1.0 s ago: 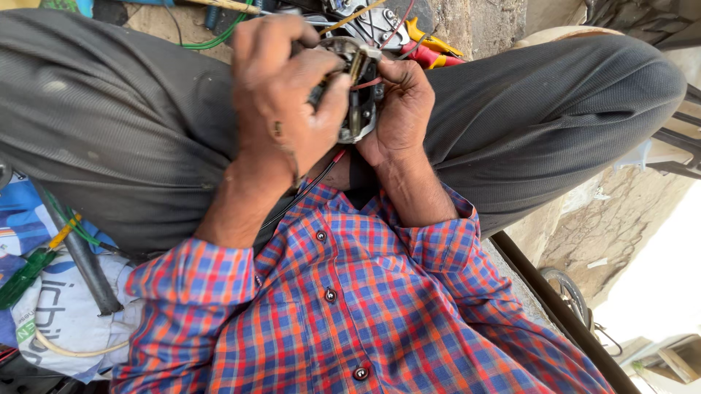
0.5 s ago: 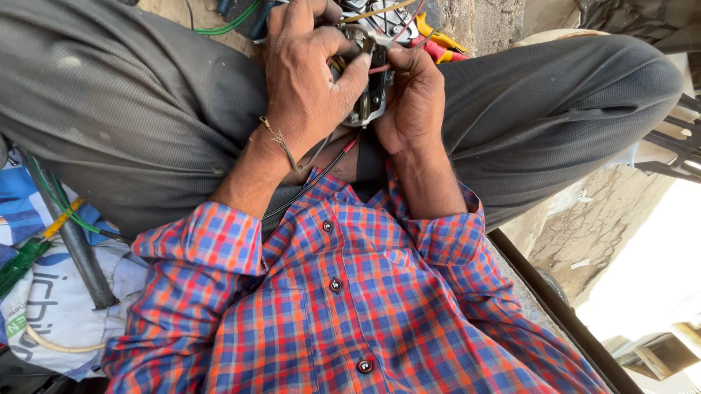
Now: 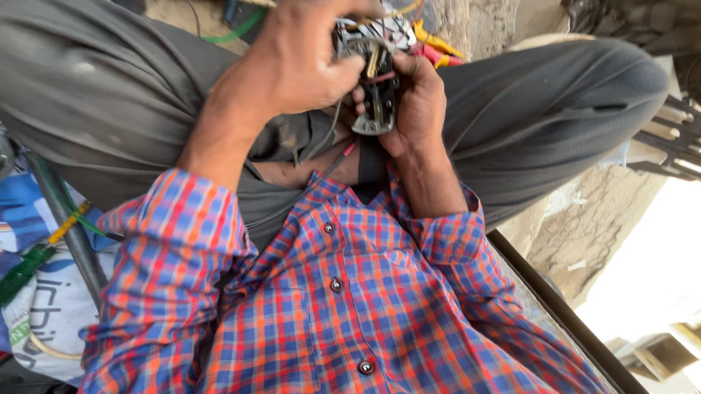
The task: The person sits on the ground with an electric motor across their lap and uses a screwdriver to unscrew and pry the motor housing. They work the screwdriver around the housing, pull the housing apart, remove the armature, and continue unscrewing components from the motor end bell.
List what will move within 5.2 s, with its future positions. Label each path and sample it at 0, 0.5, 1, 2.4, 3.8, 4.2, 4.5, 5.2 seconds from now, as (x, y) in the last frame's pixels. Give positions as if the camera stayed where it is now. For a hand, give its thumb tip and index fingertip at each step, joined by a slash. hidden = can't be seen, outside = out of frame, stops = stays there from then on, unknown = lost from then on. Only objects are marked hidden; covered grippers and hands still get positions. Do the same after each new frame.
metal motor end bell with black brush plate: (372, 88) (380, 87) (378, 70) (419, 58) (421, 80) (420, 81) (524, 17) (479, 17)
motor stator with copper windings and wires: hidden hidden hidden (349, 24) hidden hidden (319, 58) (319, 58)
left hand: (349, 50)/(365, 11) (365, 69)/(386, 8) (365, 48)/(367, 17) (342, 33)/(336, 27) (396, 84)/(408, 9) (398, 84)/(417, 9) (336, 8)/outside (361, 23)/(367, 6)
right hand: (400, 57)/(367, 54) (405, 55)/(375, 49) (388, 67)/(378, 37) (433, 72)/(441, 18) (446, 47)/(400, 37) (446, 51)/(404, 39) outside outside

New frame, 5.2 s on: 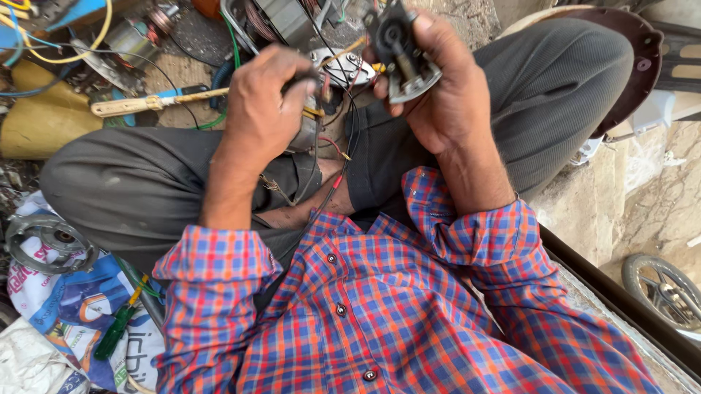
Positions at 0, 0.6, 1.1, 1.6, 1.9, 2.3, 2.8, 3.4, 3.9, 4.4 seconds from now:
metal motor end bell with black brush plate: (399, 49) (351, 99) (327, 106) (341, 125) (376, 95) (408, 67) (406, 43) (347, 111) stops
green-handled screwdriver with yellow shaft: (126, 312) (126, 312) (126, 312) (126, 312) (126, 312) (126, 312) (131, 300) (233, 306) outside (264, 246)
left hand: (310, 80)/(310, 67) (277, 114)/(266, 48) (282, 88)/(284, 66) (307, 98)/(309, 77) (162, 97)/(142, 74) outside (134, 310)/(124, 302) (244, 312)/(214, 304) (214, 353)/(175, 345) (277, 252)/(247, 236)
right hand: (430, 23)/(392, 24) (367, 66)/(334, 62) (347, 94)/(314, 80) (366, 60)/(319, 83) (423, 10)/(341, 58) outside/(388, 44) outside/(382, 18) (362, 34)/(320, 84) (369, 27)/(314, 70) (365, 31)/(321, 81)

